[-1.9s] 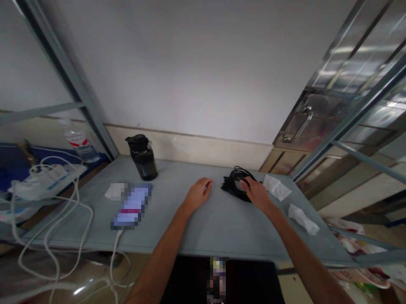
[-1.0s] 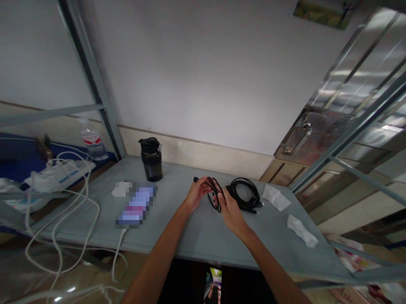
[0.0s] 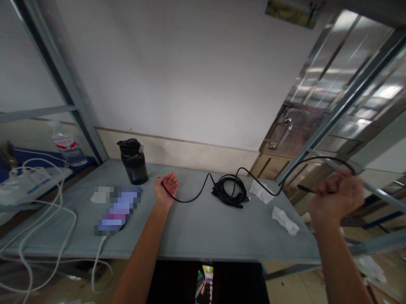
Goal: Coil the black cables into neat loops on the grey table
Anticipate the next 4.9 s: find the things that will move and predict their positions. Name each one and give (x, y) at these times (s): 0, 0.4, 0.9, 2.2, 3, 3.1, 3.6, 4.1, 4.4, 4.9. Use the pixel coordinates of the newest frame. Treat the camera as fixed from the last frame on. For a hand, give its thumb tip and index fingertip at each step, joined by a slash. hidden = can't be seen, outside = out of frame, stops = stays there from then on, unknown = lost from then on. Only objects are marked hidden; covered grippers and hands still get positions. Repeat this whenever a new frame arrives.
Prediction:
black cable: (242, 170) (187, 191) (189, 189) (184, 186) stops
black cable: (230, 191) (230, 191) (230, 191) (233, 184) (246, 183) (250, 182) (272, 154) (277, 125) (250, 145) (257, 137)
left hand: (166, 178)/(170, 173) (172, 175)/(177, 174) (182, 179)/(176, 174) (199, 198)/(203, 190) (200, 196)/(203, 192) (200, 195)/(203, 192) (205, 194)/(205, 192) (215, 211)/(213, 195) (216, 220)/(215, 195) (216, 217)/(213, 199)
right hand: (338, 172)/(324, 176) (199, 198)/(195, 193) (179, 207)/(179, 204) (225, 200)/(225, 195) (246, 190)/(243, 194) (251, 188)/(248, 194) (287, 147)/(282, 157) (322, 105)/(299, 125) (282, 118)/(276, 133) (290, 110)/(278, 125)

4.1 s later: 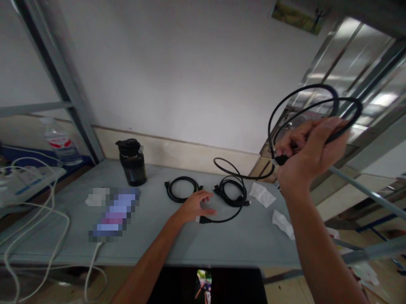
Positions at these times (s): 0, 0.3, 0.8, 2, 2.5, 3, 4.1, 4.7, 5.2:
black cable: (285, 131) (257, 149) (264, 142) (262, 148) (265, 157) (176, 172) (184, 181) stops
left hand: (216, 215)/(213, 198) (217, 225)/(215, 198) (217, 221)/(214, 203) (201, 190)/(201, 188) (166, 171)/(170, 172) (166, 175)/(171, 174) (173, 180)/(168, 174) (178, 182)/(182, 177) (190, 195)/(195, 192)
right hand: (337, 113)/(309, 132) (293, 124)/(284, 138) (303, 116)/(287, 131) outside/(389, 105) outside/(388, 129) (191, 180)/(181, 172) (183, 202)/(184, 195) (184, 203)/(185, 197) (198, 194)/(197, 186)

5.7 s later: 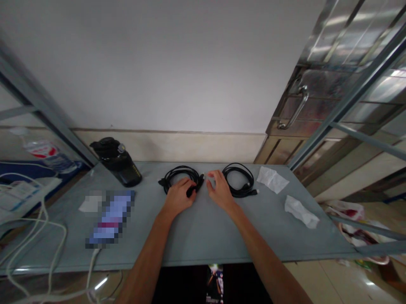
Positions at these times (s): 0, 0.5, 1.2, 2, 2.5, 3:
black cable: (239, 180) (237, 177) (249, 175) (242, 177) (252, 177) (251, 179)
right hand: (208, 181)/(207, 176) (225, 188)/(228, 184) (242, 178)/(238, 181) (233, 184)/(235, 182) (242, 180)/(240, 188) (244, 179)/(241, 187)

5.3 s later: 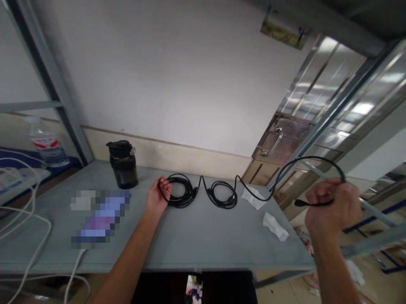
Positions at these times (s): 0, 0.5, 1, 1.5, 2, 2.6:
black cable: (254, 193) (180, 172) (178, 184) stops
left hand: (159, 179)/(161, 177) (156, 180)/(160, 179) (172, 180)/(165, 176) (167, 181)/(159, 176) (188, 189)/(190, 186) (188, 192)/(191, 187)

